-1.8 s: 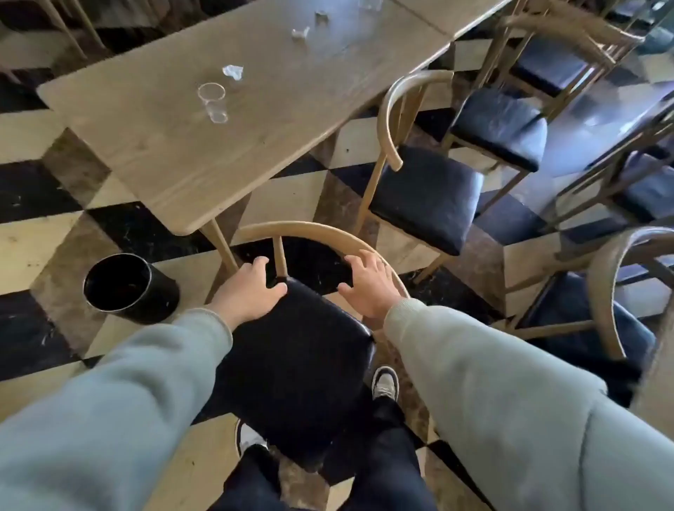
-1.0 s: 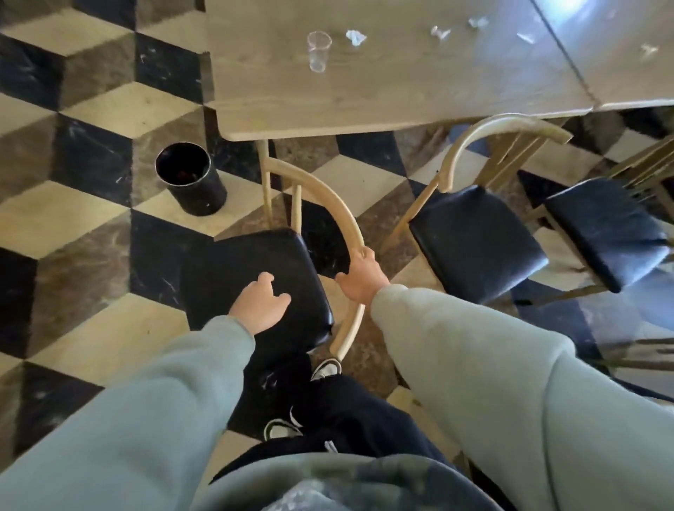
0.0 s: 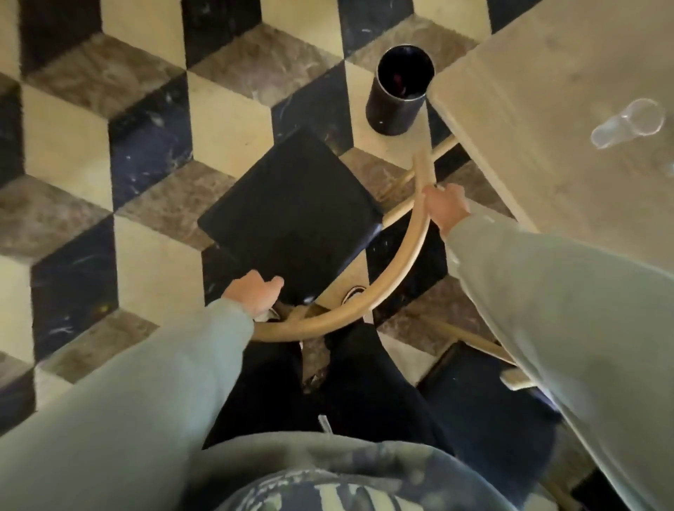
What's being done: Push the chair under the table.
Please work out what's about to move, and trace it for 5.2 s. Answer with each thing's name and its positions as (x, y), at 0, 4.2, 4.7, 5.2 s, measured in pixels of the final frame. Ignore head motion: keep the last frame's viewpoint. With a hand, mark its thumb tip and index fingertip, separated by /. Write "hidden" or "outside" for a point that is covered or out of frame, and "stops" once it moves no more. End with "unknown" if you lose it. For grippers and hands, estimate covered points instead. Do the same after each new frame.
wooden chair with black seat: (303, 227) hidden (422, 249) (429, 245)

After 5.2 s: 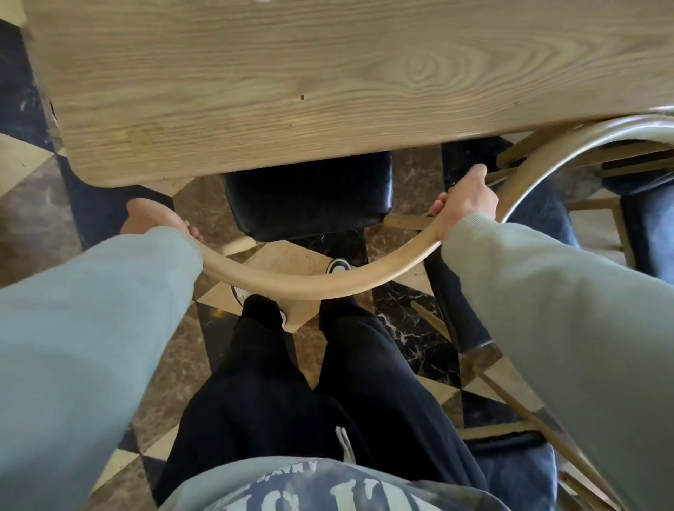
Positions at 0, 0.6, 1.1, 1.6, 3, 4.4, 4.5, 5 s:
wooden chair with black seat: (311, 209) (446, 188) stops
wooden chair with black seat: (532, 216) (532, 216) (532, 216) (532, 216) (501, 320) (509, 291) (508, 282) (531, 237)
left hand: (131, 212)/(156, 214) (194, 238)/(176, 234) (309, 254)/(308, 255) (481, 169)/(479, 178) (542, 322)/(515, 301) (584, 224)/(565, 216) (577, 218)/(556, 215) (574, 210)/(557, 210)
right hand: (482, 171)/(451, 184) (479, 214)/(476, 208) (511, 322)/(502, 315) (503, 251)/(479, 255) (500, 441)/(478, 440) (589, 451)/(578, 445) (606, 441)/(593, 434) outside

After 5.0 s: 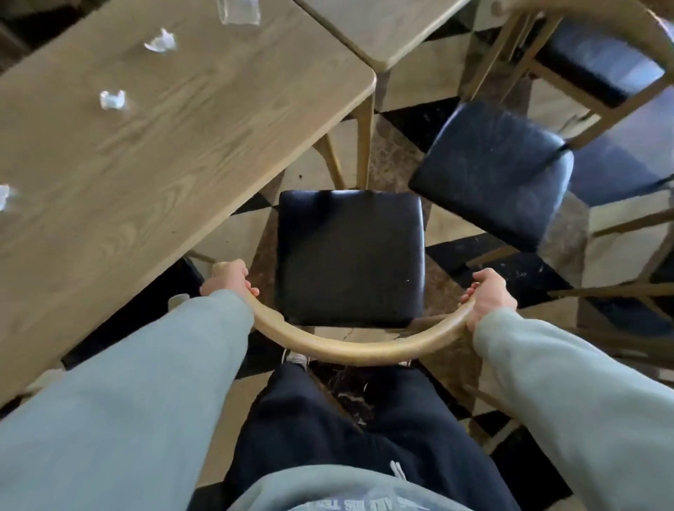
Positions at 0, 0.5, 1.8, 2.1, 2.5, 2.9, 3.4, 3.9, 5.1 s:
wooden chair with black seat: (351, 266) (314, 252) (298, 236) (297, 243) (298, 240) (296, 234) (295, 236) (295, 237) (317, 197)
left hand: (245, 275)/(242, 279) (223, 311)/(221, 318) (216, 285)/(214, 292) (214, 294)/(213, 300) (213, 284)/(214, 291) (203, 267)/(202, 278) (214, 273)/(210, 298) (218, 272)/(210, 292) (208, 245)/(215, 268)
right hand: (473, 278)/(469, 279) (415, 199)/(416, 202) (349, 134)/(352, 135) (356, 147)/(360, 149) (361, 149)/(365, 151) (350, 134)/(351, 138) (344, 135)/(354, 147) (350, 162)/(354, 153) (370, 164)/(374, 169)

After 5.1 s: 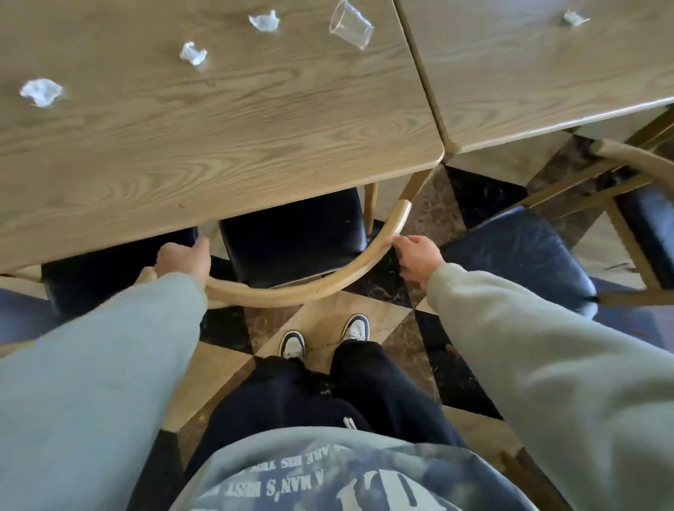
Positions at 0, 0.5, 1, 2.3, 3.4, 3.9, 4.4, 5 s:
wooden chair with black seat: (527, 258) (527, 258) (527, 258) (538, 279) (522, 281) (540, 285) (555, 259) (572, 222)
left hand: (202, 238)/(199, 257) (387, 238)/(379, 252) (619, 289)/(606, 300) outside outside outside (665, 334)/(672, 346) (589, 277)/(588, 279)
right hand: (394, 237)/(397, 241) (507, 312)/(498, 313) outside outside (623, 155)/(609, 159) (613, 173)/(601, 170) outside outside

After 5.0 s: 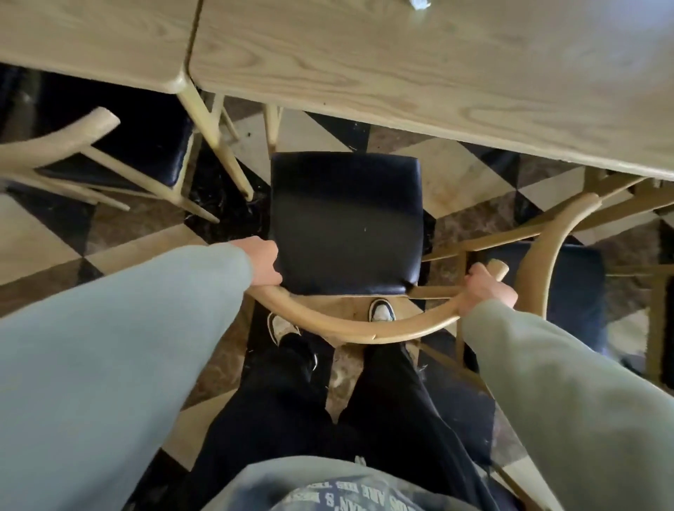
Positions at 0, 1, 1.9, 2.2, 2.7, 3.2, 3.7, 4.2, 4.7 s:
wooden chair with black seat: (348, 232) (352, 173) (350, 176) (342, 173) (345, 173) (455, 175) stops
wooden chair with black seat: (553, 290) (553, 290) (553, 290) (553, 290) (553, 290) (553, 290) (531, 313) (524, 315) (532, 318)
left hand: (278, 278)/(265, 276) (251, 135)/(256, 163) (276, 169)/(269, 171) (275, 157)/(262, 167) (268, 161)/(264, 186) (439, 231)/(429, 247) (579, 247)/(553, 233) (599, 219)/(566, 202) (585, 211)/(563, 218)
right hand: (470, 265)/(470, 280) (460, 177)/(454, 188) (429, 201)/(434, 202) (430, 204)/(433, 204) (431, 199)/(433, 208) (579, 296)/(554, 294) (593, 464)/(573, 456) (584, 440)/(576, 434) (602, 453)/(600, 449)

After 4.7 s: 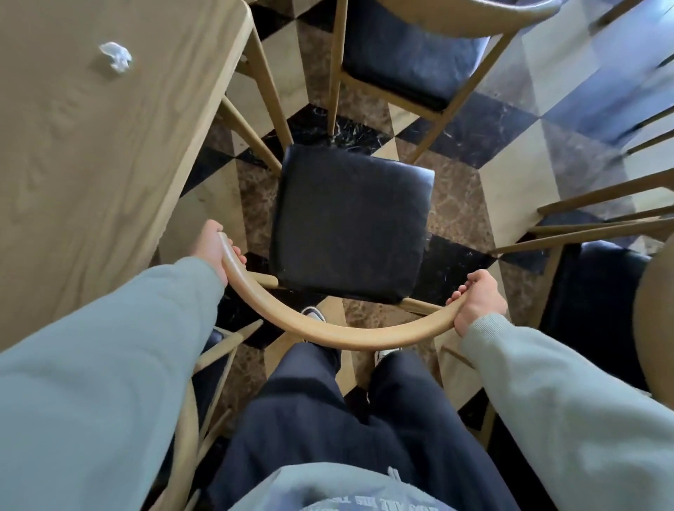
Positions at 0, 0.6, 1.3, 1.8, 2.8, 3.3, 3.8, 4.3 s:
wooden chair with black seat: (351, 232) (307, 229) (277, 240) (266, 232) (254, 223) (254, 221) (234, 223) (234, 223)
left hand: (223, 228)/(232, 239) (223, 317)/(228, 320) (223, 357)/(235, 352) (221, 323)/(228, 327) (242, 271)/(245, 270) (231, 253)/(233, 263) (222, 260)/(243, 268) (294, 189)/(313, 197)
right hand: (467, 279)/(463, 281) (432, 165)/(430, 170) (357, 147)/(360, 146) (320, 111)/(325, 107) (300, 142)/(304, 137) (278, 124)/(284, 117) (288, 116)/(295, 126) (438, 29)/(432, 53)

